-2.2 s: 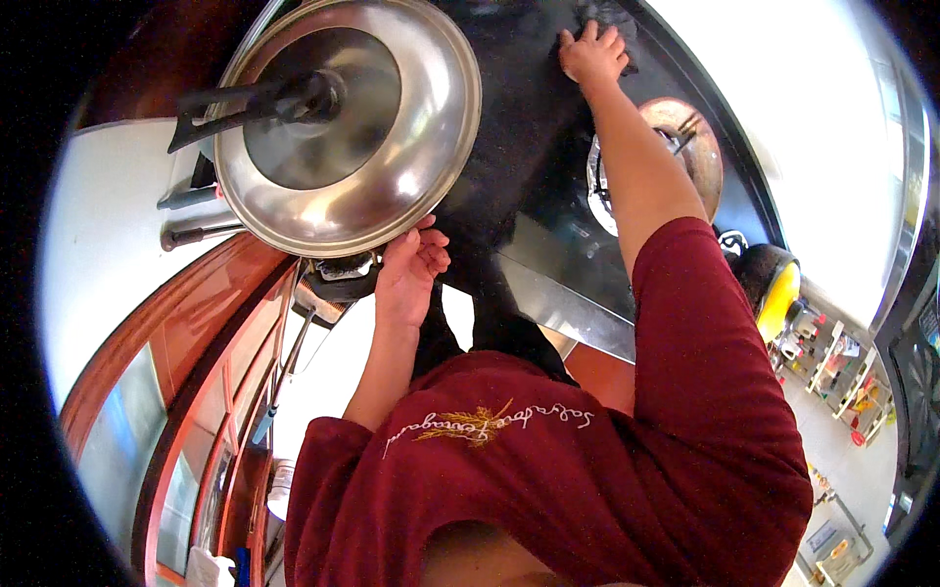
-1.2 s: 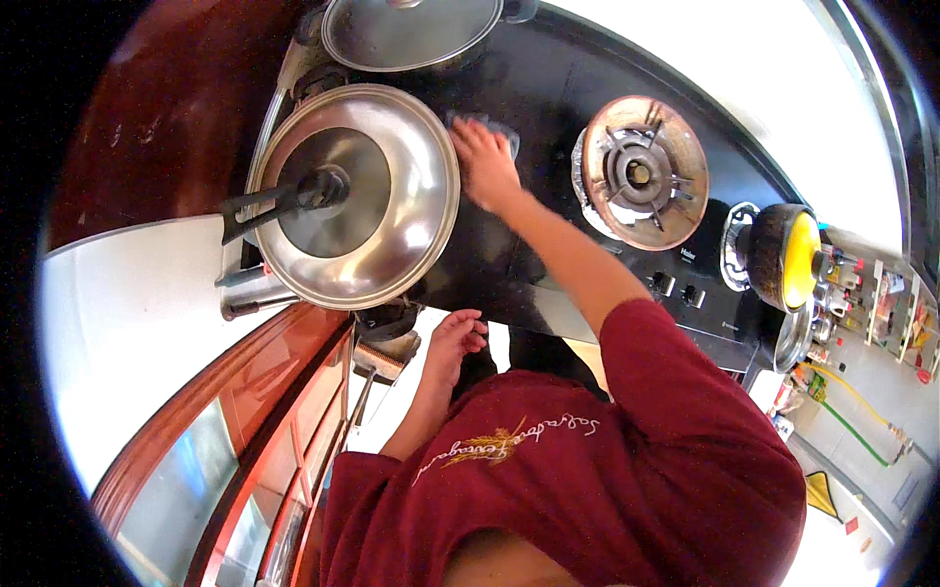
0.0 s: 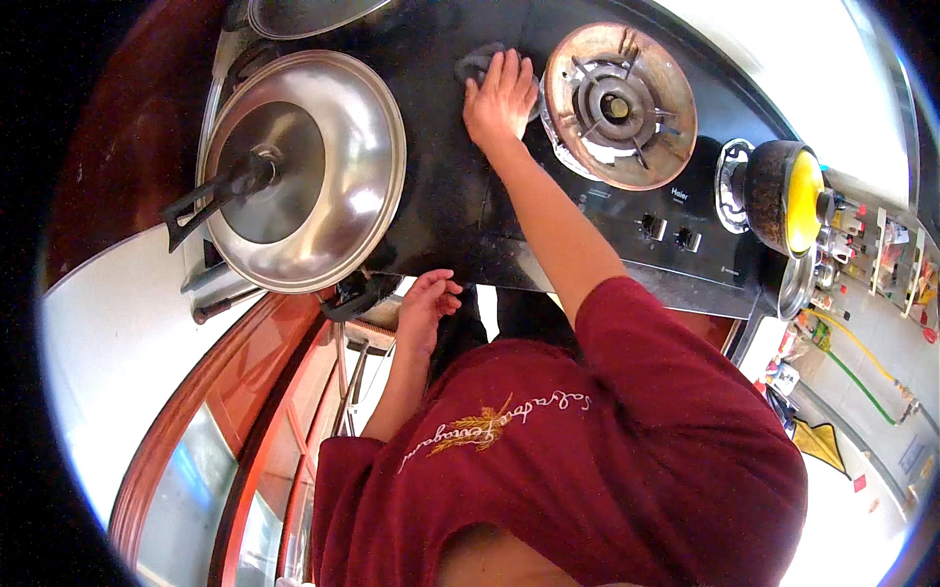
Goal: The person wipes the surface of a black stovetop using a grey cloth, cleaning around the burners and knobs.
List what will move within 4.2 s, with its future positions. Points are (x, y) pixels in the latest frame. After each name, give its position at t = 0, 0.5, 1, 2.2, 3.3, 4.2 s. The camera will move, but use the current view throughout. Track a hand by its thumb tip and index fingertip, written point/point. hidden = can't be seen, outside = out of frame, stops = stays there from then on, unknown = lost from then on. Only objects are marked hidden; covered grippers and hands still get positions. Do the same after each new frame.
grey cloth: (485, 68) (473, 178) (466, 87) (529, 201) (554, 198) (572, 213)
left hand: (441, 281)/(448, 273) (460, 275)/(469, 269) (441, 294)/(448, 284) (464, 290)/(472, 283) (486, 306)/(493, 295) (480, 308)/(488, 298)
right hand: (469, 83)/(502, 53) (489, 183)/(477, 150) (457, 117)/(477, 80) (539, 223)/(538, 188) (570, 214)/(561, 181) (587, 220)/(586, 191)

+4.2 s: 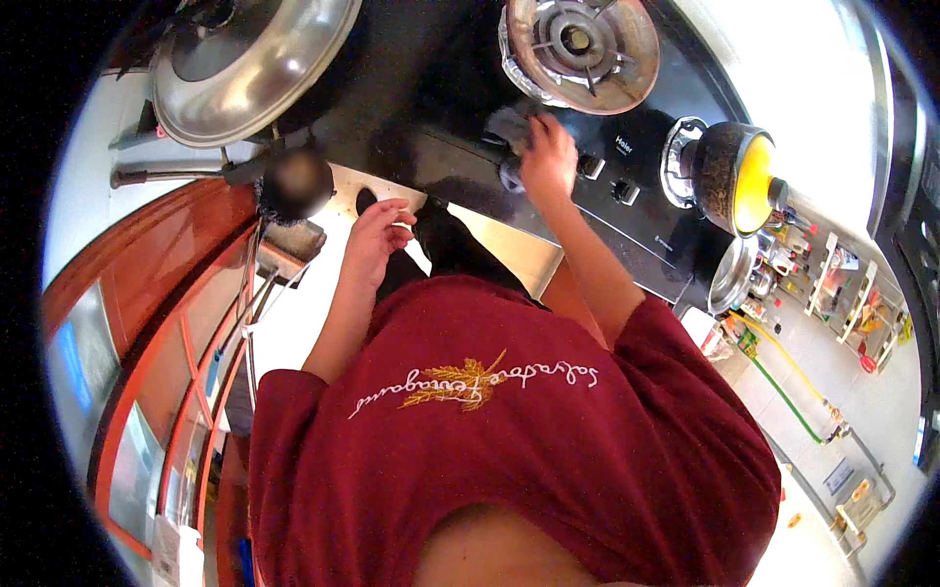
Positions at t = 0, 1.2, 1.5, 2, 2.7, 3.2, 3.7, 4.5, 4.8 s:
grey cloth: (513, 139) (533, 130) (528, 119) (457, 112) (458, 101) outside (380, 105) (358, 89) (381, 129)
left hand: (391, 209)/(402, 204) (311, 215)/(322, 211) (305, 222)/(315, 219) (320, 213)/(330, 210) (318, 237)/(328, 231) (315, 273)/(324, 267) (329, 237)/(340, 230) (332, 243)/(343, 238) (331, 248)/(343, 244)
right hand: (527, 149)/(533, 121) (490, 152)/(542, 126) (482, 132)/(528, 116) (453, 152)/(456, 127) (450, 135)/(470, 108) outside (388, 118)/(378, 98) (325, 125)/(339, 86) (380, 166)/(373, 135)

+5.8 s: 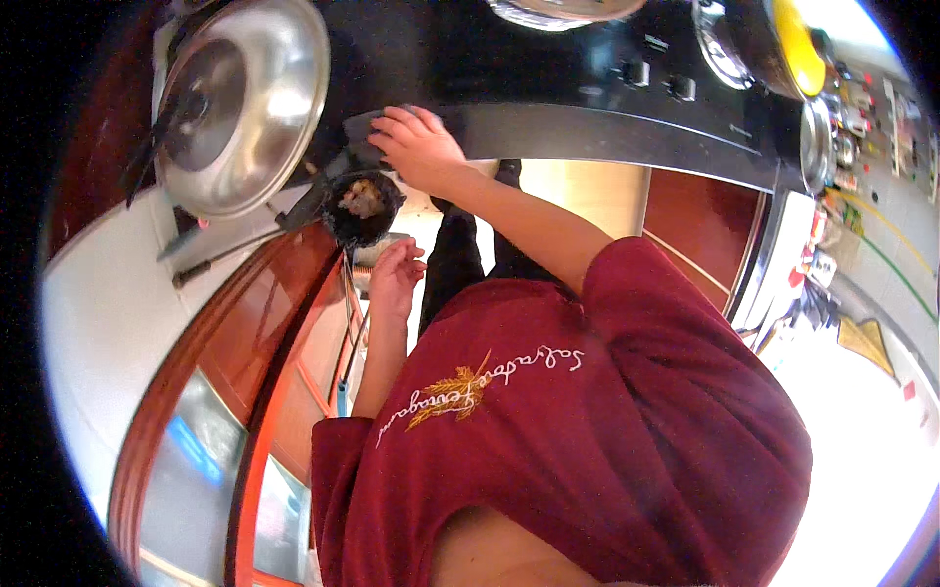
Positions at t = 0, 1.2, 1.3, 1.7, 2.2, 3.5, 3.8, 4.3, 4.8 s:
grey cloth: (370, 138) (537, 102) (635, 106) (614, 100) (562, 77) (662, 91) (622, 7) (614, 34) outside
left hand: (398, 247)/(408, 240) (440, 219)/(449, 213) (459, 210)/(466, 205) (370, 138)/(379, 149) (368, 128)/(381, 125) (376, 127)/(382, 130) (375, 133)/(380, 139) (374, 138)/(380, 146) (377, 145)/(378, 153)
right hand: (387, 157)/(372, 136) (552, 127)/(545, 111) (633, 118)/(644, 102) (620, 122)/(622, 100) (565, 88)/(575, 61) (674, 108)/(679, 84) (605, 12)/outside (609, 47)/(604, 25) outside

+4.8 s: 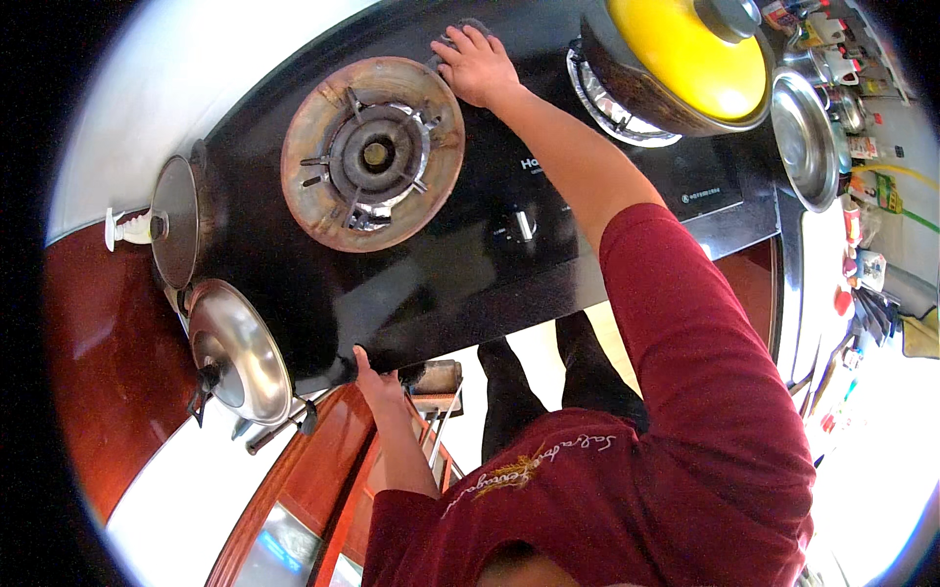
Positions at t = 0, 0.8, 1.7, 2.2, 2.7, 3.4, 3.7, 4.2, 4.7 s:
grey cloth: (458, 44) (705, 174) (581, 162) (627, 190) (668, 149) (582, 228) (628, 208) (539, 216) (555, 242)
right hand: (443, 65)/(436, 41) (710, 177)/(707, 158) (589, 160)/(581, 143) (632, 191)/(625, 181) (641, 176)/(653, 160) (573, 253)/(584, 234) (628, 228)/(626, 212) (553, 218)/(544, 194) (561, 247)/(554, 215)

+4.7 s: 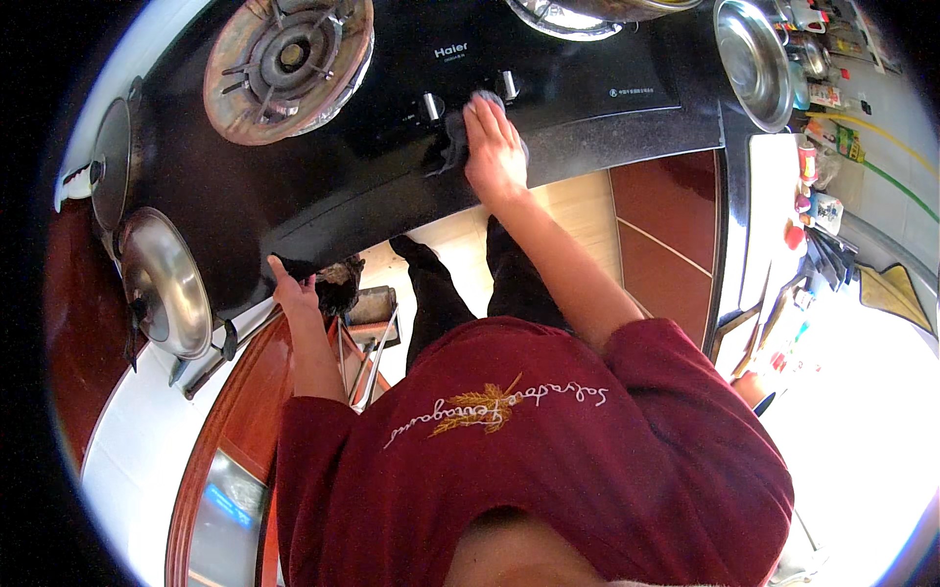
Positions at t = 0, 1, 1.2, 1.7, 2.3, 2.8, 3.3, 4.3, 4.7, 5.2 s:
grey cloth: (470, 132) (497, 166) (570, 94) (536, 120) (424, 148) (352, 147) (347, 124) (239, 85) (216, 57) (268, 226)
left hand: (269, 256)/(285, 265) (270, 254)/(287, 265) (270, 255)/(287, 270) (270, 256)/(285, 275) (274, 250)/(287, 279) (278, 249)/(290, 280) (292, 242)/(296, 280) (310, 266)/(317, 267) (302, 270)/(306, 266) (284, 276)/(301, 280)
right hand: (477, 138)/(468, 105) (525, 156)/(499, 137) (589, 107)/(572, 82) (523, 133)/(515, 104) (426, 183)/(430, 137) (339, 172)/(340, 129) (341, 155)/(342, 116) (229, 88)/(232, 64) (202, 79)/(207, 59) (271, 256)/(254, 244)

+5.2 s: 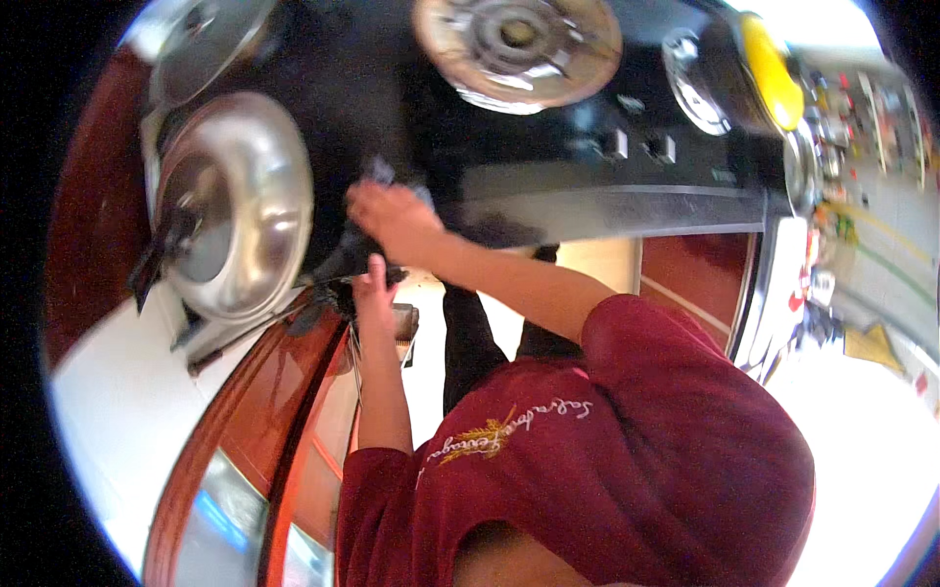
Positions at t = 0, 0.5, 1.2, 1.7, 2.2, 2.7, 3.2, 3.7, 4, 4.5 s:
grey cloth: (385, 194) (714, 201) (623, 179) (739, 183) (727, 165) (748, 205) (729, 144) (727, 144) (727, 199) (557, 212)
left hand: (372, 258)/(382, 270) (346, 261)/(354, 266) (319, 254)/(327, 267) (321, 257)/(336, 269) (317, 263)/(329, 274) (298, 270)/(317, 280) (302, 273)/(326, 282) (420, 294)/(437, 301) (453, 281)/(461, 289) (409, 336)/(413, 340)
right hand: (377, 229)/(358, 208) (719, 204)/(727, 191) (609, 204)/(633, 176) (727, 182)/(739, 174) (720, 171)/(727, 164) (740, 209)/(745, 197) (729, 144)/(736, 135) (732, 143)/(739, 132) (725, 198)/(734, 192) (550, 233)/(554, 219)

